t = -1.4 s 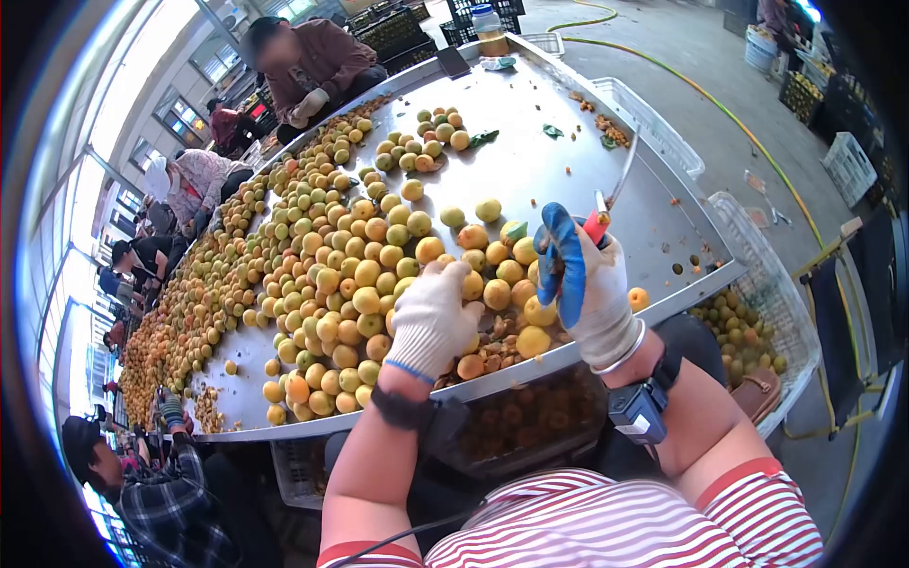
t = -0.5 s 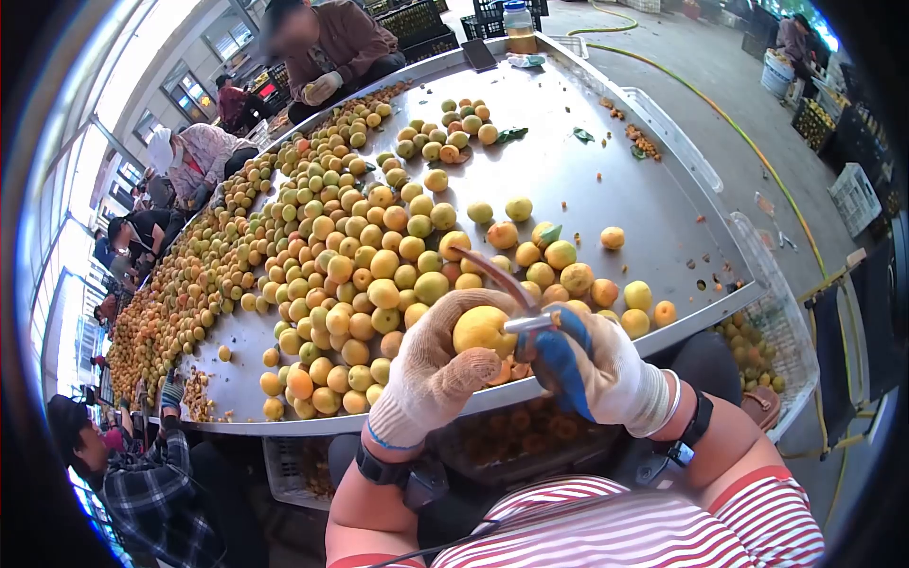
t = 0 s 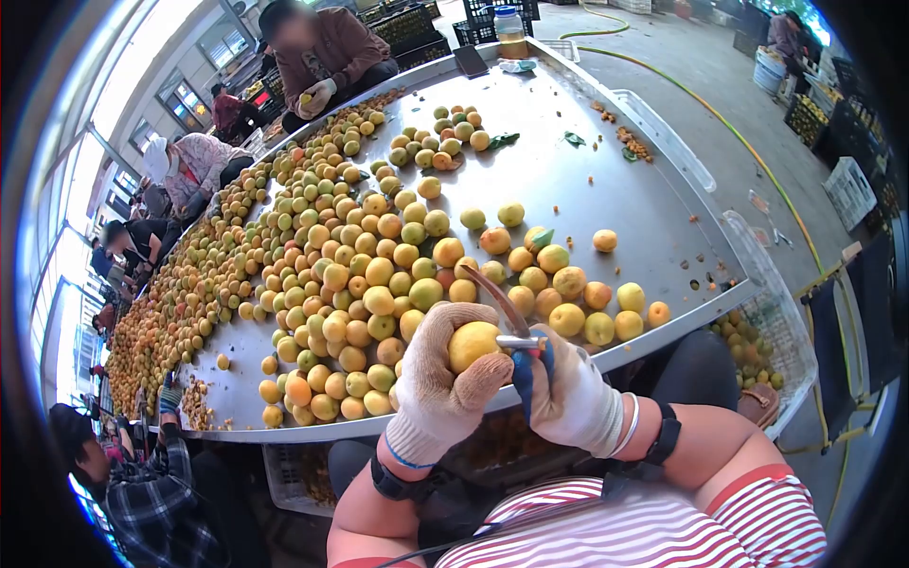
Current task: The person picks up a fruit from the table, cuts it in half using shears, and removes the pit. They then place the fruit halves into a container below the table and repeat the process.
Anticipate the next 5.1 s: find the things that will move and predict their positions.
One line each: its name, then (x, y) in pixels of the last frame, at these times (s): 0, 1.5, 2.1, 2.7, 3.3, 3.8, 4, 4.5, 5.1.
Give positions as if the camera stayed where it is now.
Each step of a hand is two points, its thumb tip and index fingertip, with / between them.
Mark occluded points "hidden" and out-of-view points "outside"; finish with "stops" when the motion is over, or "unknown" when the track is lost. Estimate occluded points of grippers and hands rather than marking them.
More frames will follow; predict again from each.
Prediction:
red-handled curved pitting knife: (523, 339) (495, 357) (504, 341) (492, 346) (539, 315) (567, 283) (552, 343) (706, 283) (673, 328)
yellow-orange apricot: (476, 346) (447, 315) (467, 304) (370, 299) (499, 348) (463, 331) (454, 333) (538, 366) (562, 366)
left hand: (511, 358)/(489, 323) (382, 316)/(475, 279) (444, 308)/(467, 273) (334, 313)/(383, 271) (506, 337)/(505, 331) (417, 292)/(489, 315) (421, 311)/(476, 303) (546, 375)/(554, 323) (557, 374)/(554, 325)
right hand: (519, 360)/(512, 345) (503, 361)/(499, 344) (503, 356)/(503, 325) (495, 355)/(495, 345) (501, 330)/(512, 318) (530, 326)/(522, 311) (522, 382)/(518, 368) (613, 300)/(589, 302) (600, 298)/(589, 318)

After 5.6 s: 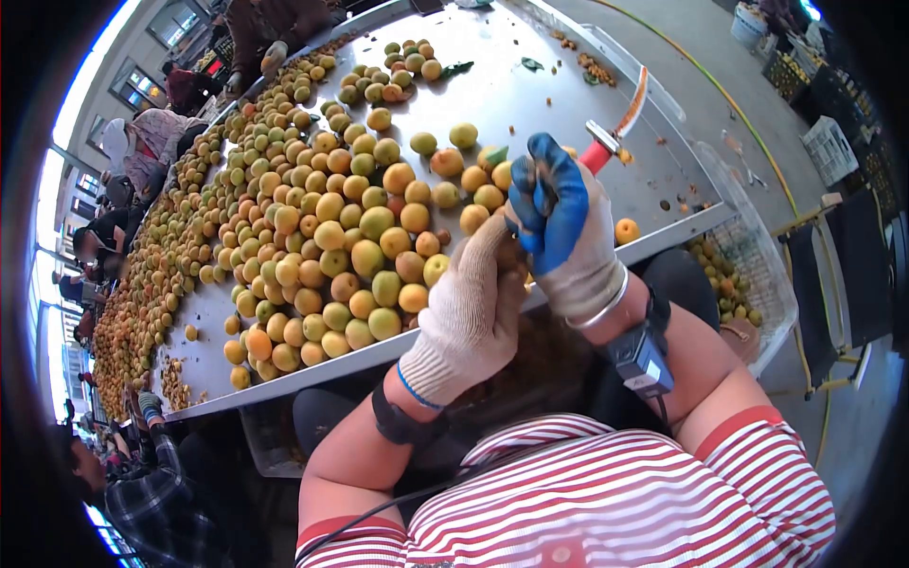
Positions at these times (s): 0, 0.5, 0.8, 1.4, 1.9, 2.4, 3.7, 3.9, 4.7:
red-handled curved pitting knife: (599, 148) (646, 128) (689, 124) (609, 131) (516, 149) (458, 211) (492, 169) (474, 208) (451, 263)
yellow-orange apricot: (511, 253) (476, 226) hidden hidden hidden hidden hidden hidden hidden
small yellow-green apricot: (418, 192) (418, 192) (418, 192) (416, 194) (414, 197) (416, 231) (408, 216) (391, 215) (384, 232)
left hand: (499, 270)/(507, 217) (482, 244)/(464, 220) (486, 284)/(482, 275) (426, 195)/(413, 179) (398, 202)/(411, 172) (424, 245)/(419, 187) (408, 224)/(415, 176) (397, 237)/(391, 166) (430, 274)/(364, 189)
right hand: (515, 187)/(518, 172) (592, 107)/(583, 146) (637, 99)/(625, 150) (566, 118)/(558, 152) (504, 171)/(488, 158) (469, 220)/(450, 237) (508, 161)/(487, 230) (476, 221)/(464, 236) (464, 284)/(450, 255)

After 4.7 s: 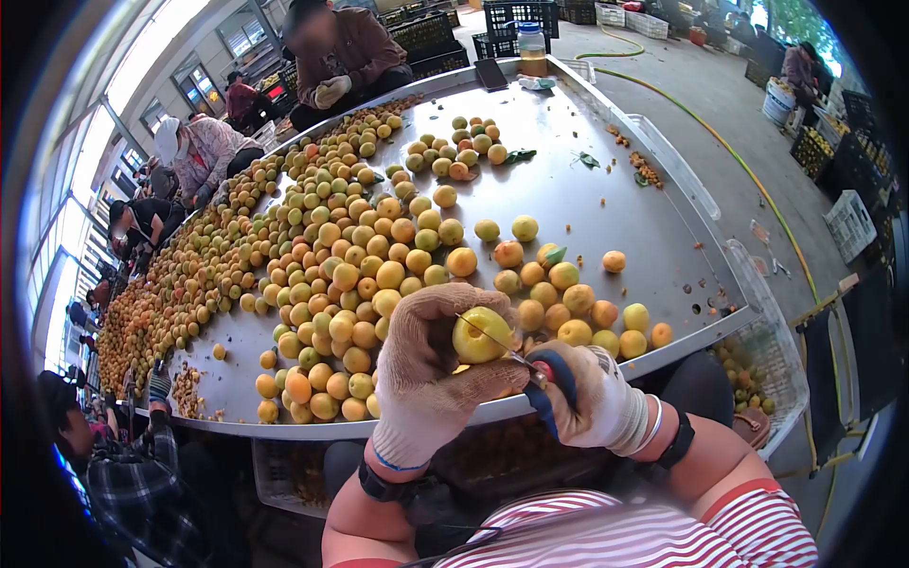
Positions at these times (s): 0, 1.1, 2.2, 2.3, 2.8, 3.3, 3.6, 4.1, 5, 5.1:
red-handled curved pitting knife: (528, 365) (522, 358) (549, 323) (554, 323) (536, 381) (683, 323) (748, 324) (725, 339) (637, 320) (636, 322)
small yellow-green apricot: (481, 335) (487, 320) (520, 354) (522, 354) (515, 350) (518, 348) (560, 375) (569, 382) (563, 360) (564, 364)
left hand: (523, 380)/(475, 300) (494, 333)/(496, 294) (538, 361)/(520, 325) (537, 356)/(527, 331) (512, 334)/(521, 335) (513, 348)/(537, 314) (570, 381)/(577, 340) (575, 388)/(579, 344) (575, 382)/(582, 363) (574, 384)/(578, 363)
right hand: (536, 383)/(529, 359) (530, 371)/(526, 350) (526, 340)/(528, 326) (527, 342)/(534, 332) (518, 400)/(524, 371) (600, 333)/(601, 354) (706, 295)/(667, 356) (666, 320)/(633, 354) (580, 312)/(572, 346) (578, 314)/(569, 336)

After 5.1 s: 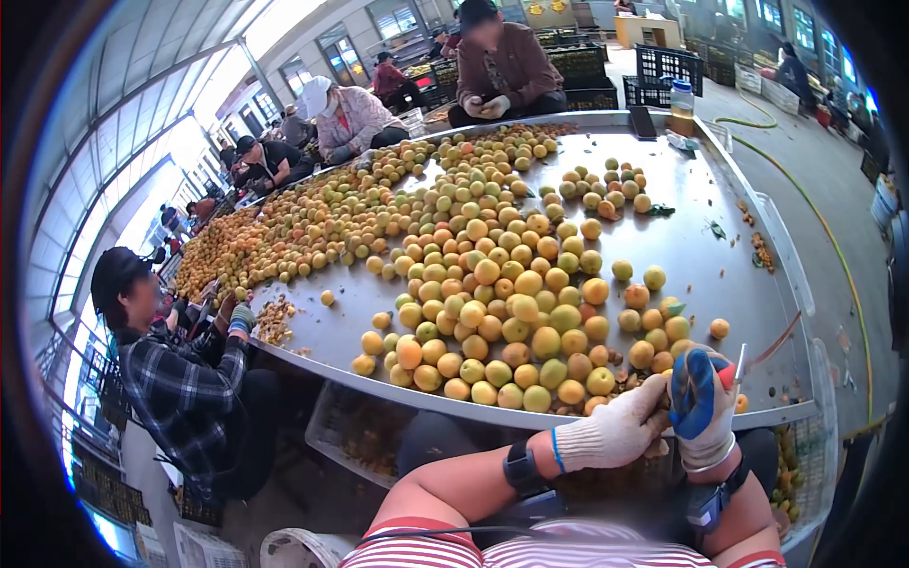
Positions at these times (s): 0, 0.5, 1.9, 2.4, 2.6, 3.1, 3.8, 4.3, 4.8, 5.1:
red-handled curved pitting knife: (733, 373) (715, 375) (742, 357) (744, 344) (762, 335) (682, 346) (686, 353) (704, 337) (752, 304) (749, 297)
small yellow-green apricot: (665, 398) hidden (663, 387) (671, 383) (678, 373) hidden hidden (663, 353) (648, 449) hidden
left hand: (670, 415)/(677, 400) (655, 417)/(666, 382) (664, 406)/(679, 370) (669, 403)/(677, 357) (667, 390)/(673, 350) (653, 386)/(659, 340) (647, 350)/(652, 338) (635, 335)/(641, 330) (652, 441)/(655, 425) (625, 321)/(613, 299)
right hand: (694, 355)/(681, 372) (683, 354)/(682, 356) (714, 337)/(692, 362) (723, 323)/(714, 340) (742, 312)/(728, 333) (666, 344)/(650, 344) (660, 355)/(656, 345) (679, 340)/(676, 339) (736, 303)/(724, 308) (739, 300)/(732, 305)

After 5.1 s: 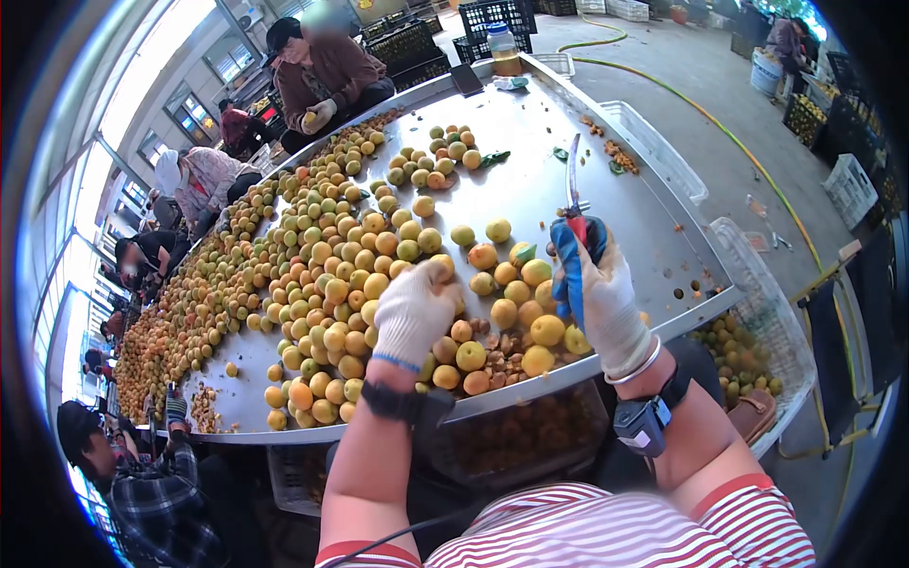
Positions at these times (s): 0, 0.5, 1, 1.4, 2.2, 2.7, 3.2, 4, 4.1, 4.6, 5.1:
red-handled curved pitting knife: (575, 219) (542, 241) (486, 314) (480, 329) (485, 338) (503, 292) (520, 281) (477, 380) (478, 380) (474, 379) (479, 363)
large yellow-orange apricot: (442, 266) (443, 263) (451, 331) (449, 342) (453, 344) (436, 326) (479, 335) (417, 345) (416, 347) (421, 346) (436, 334)
left hand: (459, 292)/(443, 275) (451, 272)/(434, 250) (433, 346)/(455, 291) (444, 356)/(443, 303) (468, 367)/(447, 309) (463, 348)/(414, 284) (479, 371)/(455, 299) (451, 389)/(376, 318) (451, 389)/(372, 320) (433, 392)/(396, 315) (460, 383)/(403, 291)
right hand: (562, 227)/(560, 235) (538, 257)/(540, 248) (503, 317)/(493, 335) (490, 334)/(477, 362) (484, 350)/(472, 357) (518, 292)/(492, 339) (501, 320)/(492, 301) (483, 392)/(477, 375) (483, 394)/(476, 373) (472, 397)/(469, 368) (483, 381)/(477, 367)

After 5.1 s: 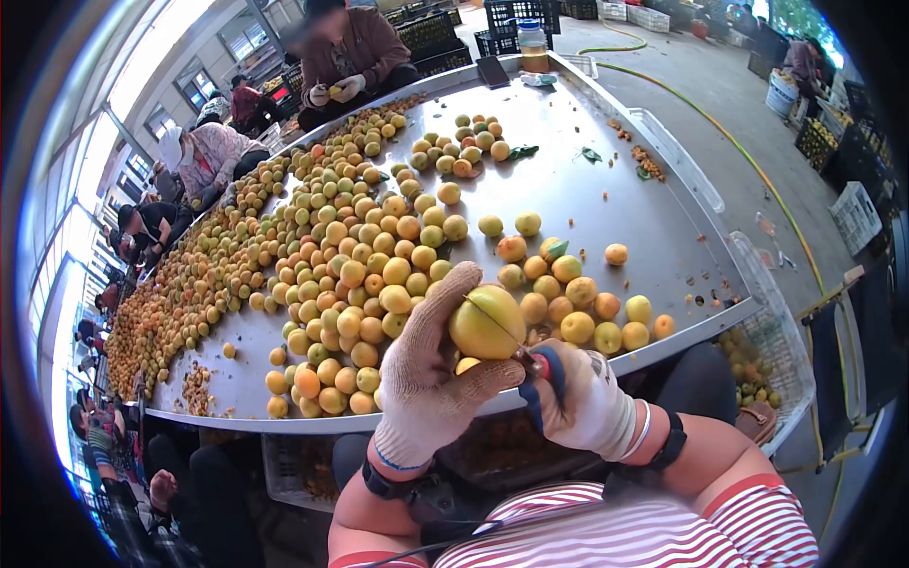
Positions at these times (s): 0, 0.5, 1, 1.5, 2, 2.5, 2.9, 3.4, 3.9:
red-handled curved pitting knife: (530, 356) (527, 358) (525, 356) (521, 347) (525, 347) (520, 341) (516, 336) (554, 301) (572, 310)
large yellow-orange apricot: (487, 324) (489, 322) (486, 317) (489, 315) (492, 317) (492, 313) (470, 299) (522, 347) (536, 350)
left hand: (525, 376)/(459, 274) (505, 344)/(483, 275) (489, 333)/(489, 273) (491, 324)/(486, 280) (513, 336)/(483, 280) (463, 302)/(505, 291) (458, 299)/(473, 287) (522, 348)/(514, 299) (548, 337)/(539, 328)
right hand: (532, 375)/(527, 360) (532, 370)/(529, 352) (517, 368)/(528, 343) (517, 360)/(532, 344) (521, 360)/(533, 349) (518, 356)/(528, 343) (520, 357)/(524, 341) (532, 315)/(520, 305) (540, 316)/(541, 316)

